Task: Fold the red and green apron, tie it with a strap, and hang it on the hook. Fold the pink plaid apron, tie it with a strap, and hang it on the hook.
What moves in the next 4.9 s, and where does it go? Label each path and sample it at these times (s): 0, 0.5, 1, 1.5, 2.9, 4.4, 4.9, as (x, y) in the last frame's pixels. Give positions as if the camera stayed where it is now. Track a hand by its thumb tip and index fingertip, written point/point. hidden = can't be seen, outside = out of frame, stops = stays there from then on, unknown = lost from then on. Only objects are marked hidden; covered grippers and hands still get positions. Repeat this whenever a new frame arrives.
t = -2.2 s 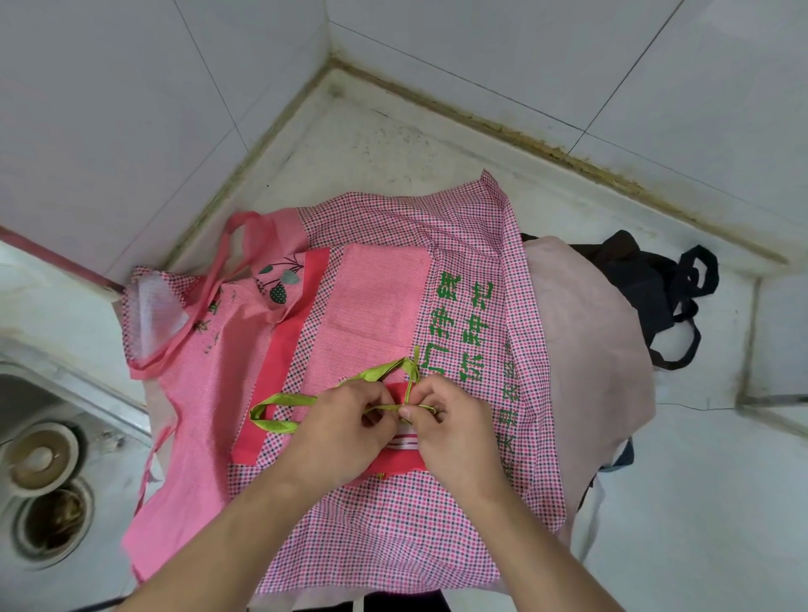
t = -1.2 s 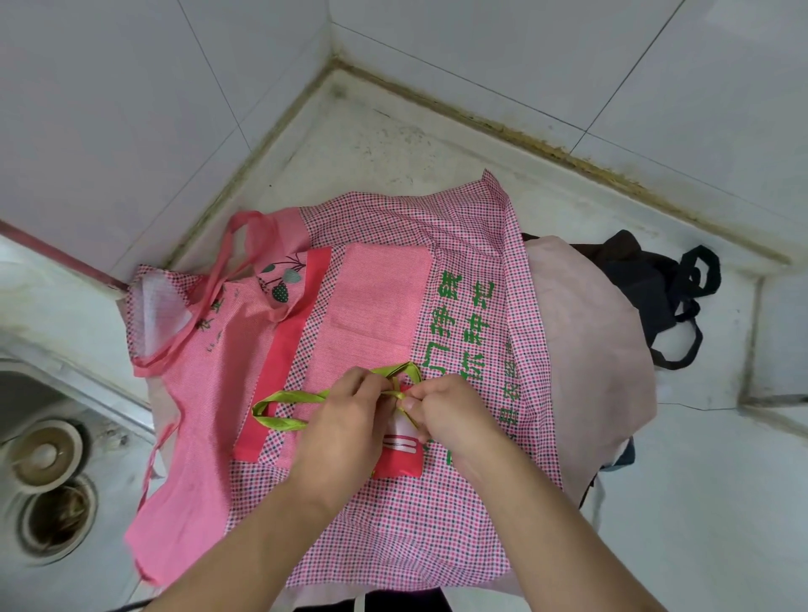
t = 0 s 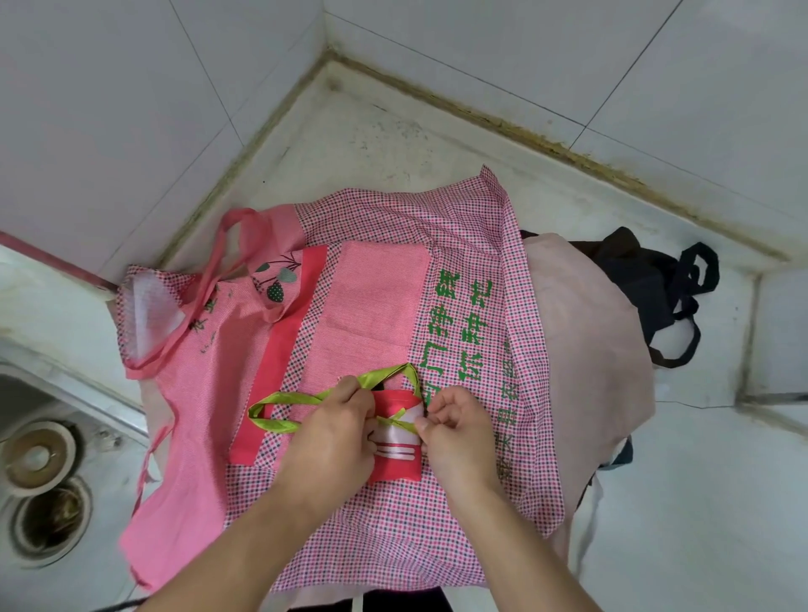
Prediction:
red and green apron: (395, 435) (388, 435) (355, 412) outside hidden hidden hidden
left hand: (359, 424)/(368, 428) (359, 413)/(367, 424) (365, 348)/(374, 366) (91, 486)/(190, 482) unknown
right hand: (420, 422)/(427, 412) (385, 421)/(403, 431) (345, 445)/(373, 433) unknown

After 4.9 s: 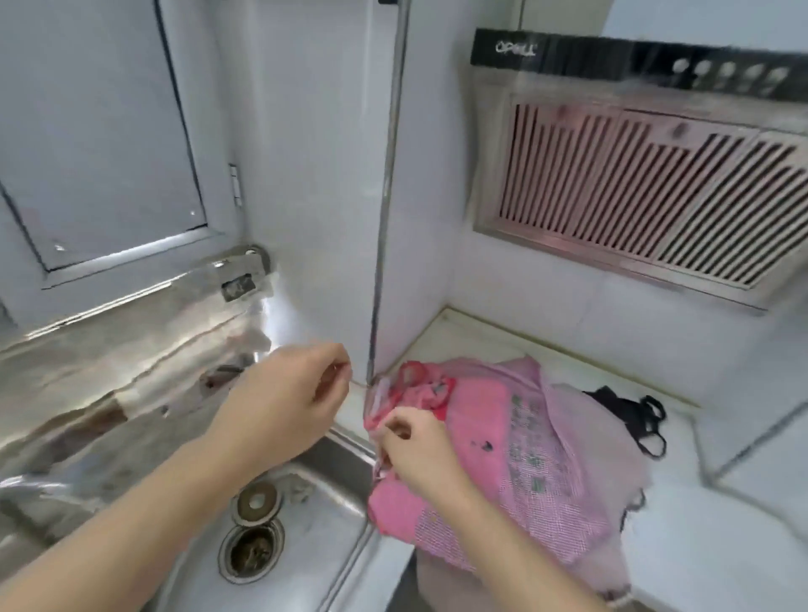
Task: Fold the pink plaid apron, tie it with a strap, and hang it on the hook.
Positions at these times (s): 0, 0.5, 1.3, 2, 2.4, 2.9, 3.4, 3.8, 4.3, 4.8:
pink plaid apron: (486, 454) (486, 454) (566, 405) (627, 357) (610, 324) (650, 327) (651, 314) (626, 330) (616, 352) (627, 334)
left hand: (347, 370)/(343, 379) (483, 372)/(486, 374) (574, 357)/(595, 348) (642, 304)/(666, 261) (632, 224)/(649, 270) (635, 254)/(639, 257) (690, 241)/(699, 226) (619, 244)/(605, 239) (574, 300)/(573, 291) (577, 249)/(563, 239)
right hand: (383, 437)/(377, 451) (548, 490)/(580, 475) (625, 373)/(611, 368) (651, 289)/(666, 291) (671, 233)/(661, 230) (753, 223)/(743, 219) (703, 293)/(701, 277) (730, 292)/(754, 291) (783, 313)/(780, 315) outside/(801, 271)

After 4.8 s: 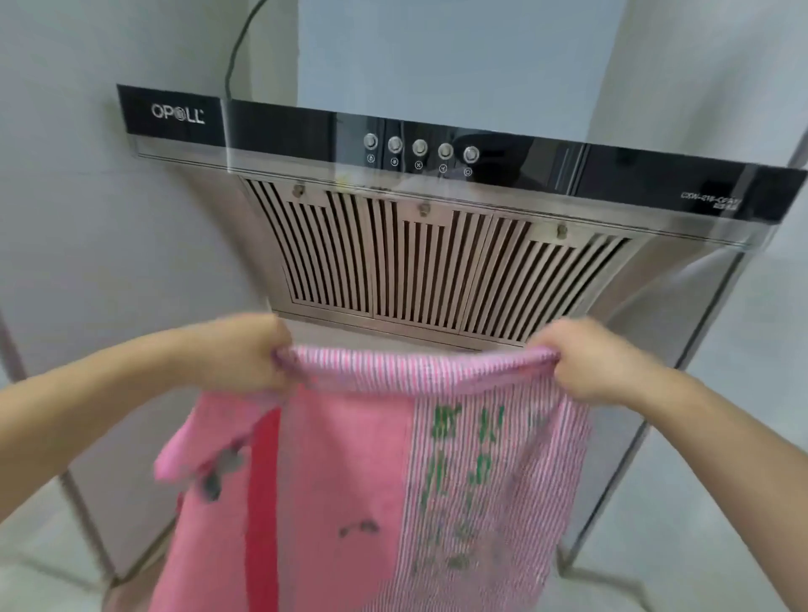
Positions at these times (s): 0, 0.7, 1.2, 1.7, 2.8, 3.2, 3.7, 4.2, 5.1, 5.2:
pink plaid apron: (379, 492) (377, 488) (371, 517) (386, 400) (364, 603) (373, 600) (383, 565) (377, 583) (363, 589) (363, 586)
left hand: (291, 381)/(258, 377) (272, 356)/(282, 350) (272, 542)/(273, 525) (305, 330)/(301, 310) outside (262, 584)/(279, 544) (308, 493)/(310, 462) (307, 572)/(316, 539) outside outside
right hand: (565, 358)/(546, 375) (559, 389)/(547, 378) (506, 489)/(493, 482) (518, 364)/(504, 350) outside outside (506, 546)/(511, 537) (521, 602)/(524, 606) outside outside

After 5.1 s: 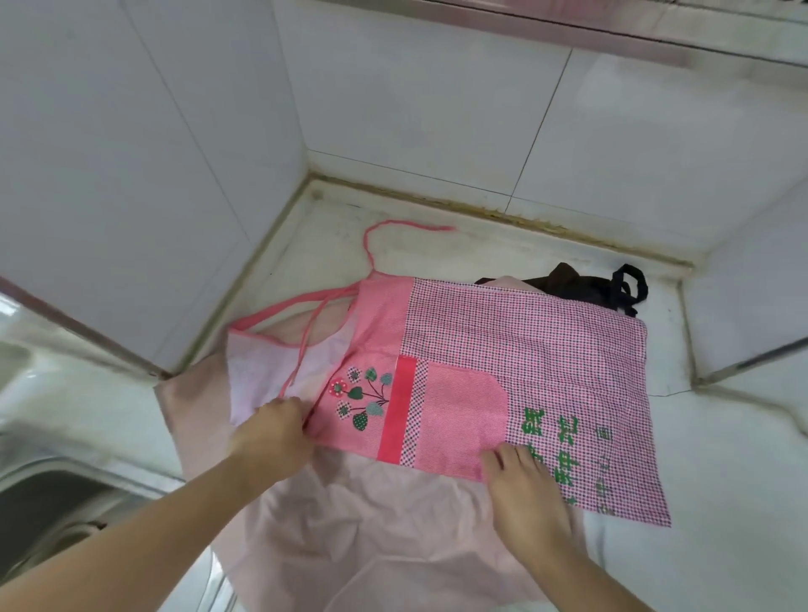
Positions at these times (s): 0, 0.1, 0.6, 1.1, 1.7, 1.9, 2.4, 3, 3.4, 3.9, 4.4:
pink plaid apron: (454, 397) (456, 396) (495, 402) (488, 400) (493, 403) (484, 407) (477, 407) (452, 400) (446, 403) (457, 403) (468, 399)
left hand: (307, 421)/(297, 429) (298, 423)/(294, 426) (294, 464)/(289, 510) (310, 457)/(340, 449) (298, 424)/(314, 427) (248, 447)/(236, 458) (235, 439)/(234, 444) (225, 433)/(212, 431) (157, 404)/(160, 400) (253, 409)/(273, 389) (292, 366)/(294, 367)
right hand: (524, 533)/(499, 485) (541, 525)/(512, 484) (457, 497)/(444, 478) (411, 505)/(396, 480) (413, 511)/(397, 481) (409, 511)/(395, 480) (345, 430)/(325, 387) (314, 397)/(321, 403) (323, 396)/(333, 409) (368, 418)/(350, 376) (359, 459)/(352, 413)

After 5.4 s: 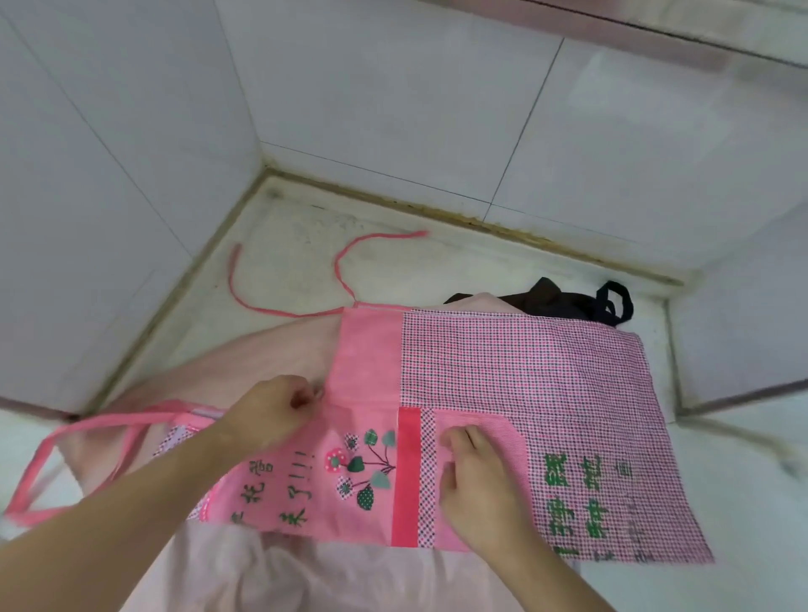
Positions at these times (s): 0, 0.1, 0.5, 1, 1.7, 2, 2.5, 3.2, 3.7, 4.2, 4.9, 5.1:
pink plaid apron: (448, 429) (448, 424) (447, 421) (455, 428) (443, 426) (419, 499) (422, 454) (427, 438) (427, 440) (417, 440) (406, 436) (423, 446)
left hand: (313, 404)/(306, 415) (316, 380)/(312, 392) (385, 450)/(396, 415) (324, 446)/(323, 404) (286, 492)/(320, 465) (247, 505)/(246, 492) (262, 391)/(272, 383) (347, 417)/(355, 401) (197, 382)/(209, 408) (241, 405)/(245, 384) (371, 434)/(371, 389) (436, 449)/(438, 403)
right hand: (450, 461)/(439, 427) (466, 469)/(450, 435) (473, 461)/(470, 413) (527, 500)/(547, 444) (611, 599)/(586, 544) (660, 608)/(642, 601) (689, 484)/(663, 467) (443, 491)/(443, 438) (442, 486)/(440, 437) (426, 481)/(422, 423) (531, 453)/(541, 409) (536, 463)/(541, 421)

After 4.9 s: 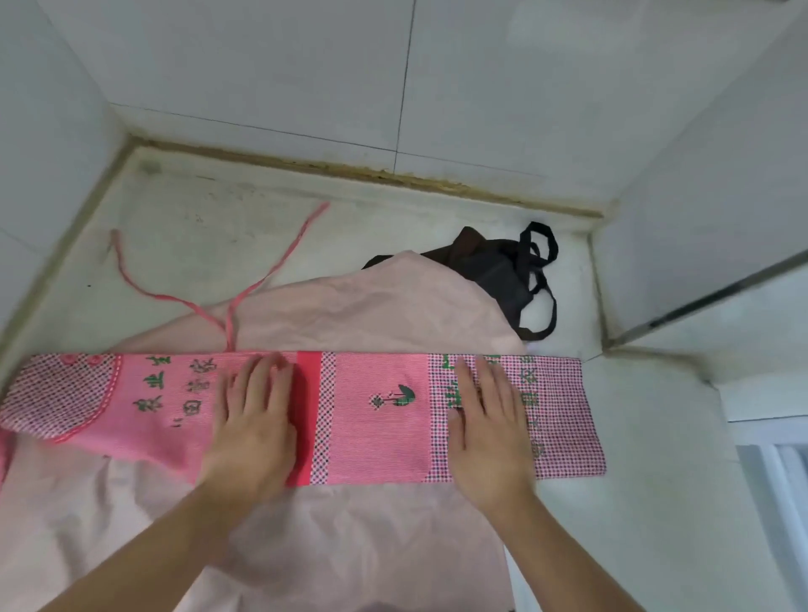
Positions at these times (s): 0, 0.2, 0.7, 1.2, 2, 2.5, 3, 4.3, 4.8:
pink plaid apron: (328, 416) (349, 423) (346, 419) (400, 423) (324, 423) (287, 428) (271, 447) (242, 500) (258, 495)
left hand: (289, 421)/(287, 372) (363, 423)/(362, 375) (408, 440)/(397, 398) (441, 472)/(427, 411) (312, 440)/(319, 435) (183, 447)/(209, 429) (146, 463)/(162, 466) (221, 530)/(192, 472) (226, 526)/(205, 469)
right hand: (460, 411)/(467, 364) (468, 419)/(470, 376) (576, 454)/(614, 464) (626, 454)/(617, 443) (369, 520)/(342, 435) (413, 473)/(435, 442) (417, 472)/(420, 452) (350, 462)/(351, 409) (380, 428)/(382, 428)

